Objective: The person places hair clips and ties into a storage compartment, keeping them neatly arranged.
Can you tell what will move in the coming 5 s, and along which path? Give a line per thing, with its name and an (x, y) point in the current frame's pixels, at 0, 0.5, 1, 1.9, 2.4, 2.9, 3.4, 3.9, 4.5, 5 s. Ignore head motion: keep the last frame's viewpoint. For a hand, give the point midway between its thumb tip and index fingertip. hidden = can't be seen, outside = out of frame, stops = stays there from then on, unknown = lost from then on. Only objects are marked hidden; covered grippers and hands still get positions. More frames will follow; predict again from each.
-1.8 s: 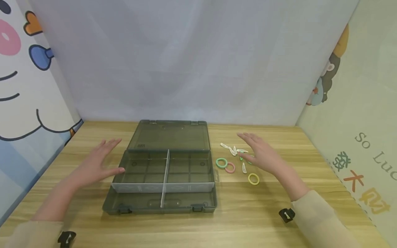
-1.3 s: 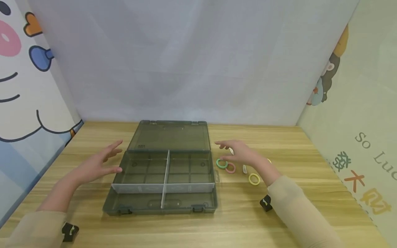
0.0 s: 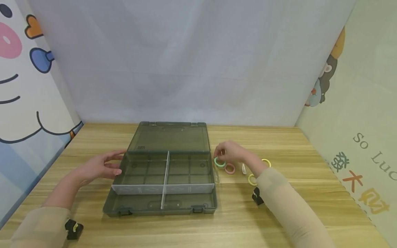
green hair tie: (220, 162) (218, 156) (208, 148) (178, 144) (158, 152) (143, 160) (136, 177) (134, 185) (130, 187) (131, 186)
right hand: (213, 157) (212, 150) (202, 142) (175, 137) (155, 144) (140, 153) (134, 169) (132, 175) (129, 177) (134, 171)

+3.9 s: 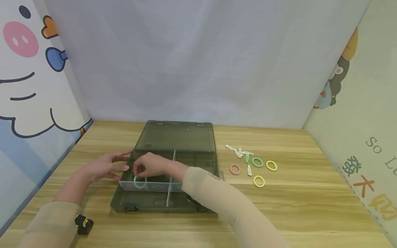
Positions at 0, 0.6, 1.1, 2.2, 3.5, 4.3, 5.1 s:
right hand: (138, 173) (136, 174) (140, 169) (169, 168) (224, 161) (229, 164) (228, 165)

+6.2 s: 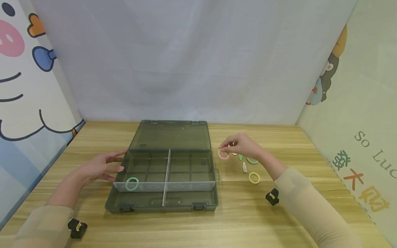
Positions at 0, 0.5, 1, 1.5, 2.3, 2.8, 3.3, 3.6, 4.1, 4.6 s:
pink hair tie: (224, 153) (211, 150) (191, 146) (168, 148) (145, 165) (145, 177) (145, 182) stops
right hand: (217, 149) (206, 144) (187, 141) (165, 143) (143, 158) (142, 171) (142, 174) (142, 175) (144, 173) (159, 167)

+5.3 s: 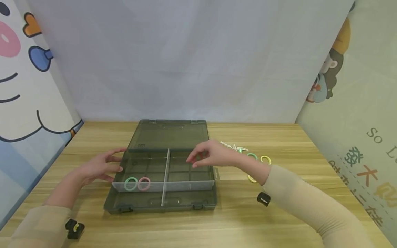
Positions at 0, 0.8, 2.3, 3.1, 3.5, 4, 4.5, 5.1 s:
yellow hair tie: (252, 178) (252, 178) (252, 178) (253, 176) (251, 170) (244, 157) (229, 147) (205, 140)
right hand: (189, 162) (232, 158) (246, 170) (245, 170) (243, 164) (238, 152) (223, 142) (202, 136)

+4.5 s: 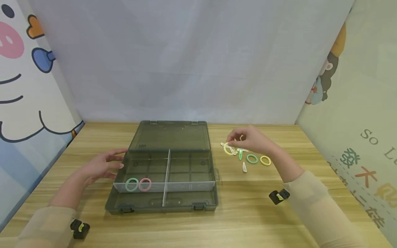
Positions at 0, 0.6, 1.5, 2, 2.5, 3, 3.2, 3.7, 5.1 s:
yellow hair tie: (230, 148) (207, 141) (164, 150) (155, 165) (156, 177) (158, 184) stops
right hand: (224, 143) (203, 137) (162, 144) (152, 159) (153, 171) (154, 176) (153, 176) (154, 174) (208, 148)

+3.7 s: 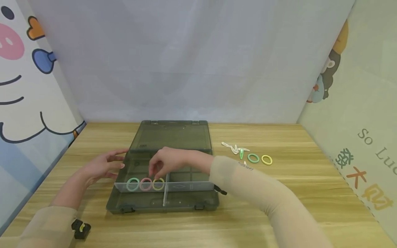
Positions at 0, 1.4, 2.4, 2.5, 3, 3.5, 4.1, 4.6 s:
right hand: (154, 174) (209, 148) (243, 145) (244, 145) (246, 148) (246, 151) stops

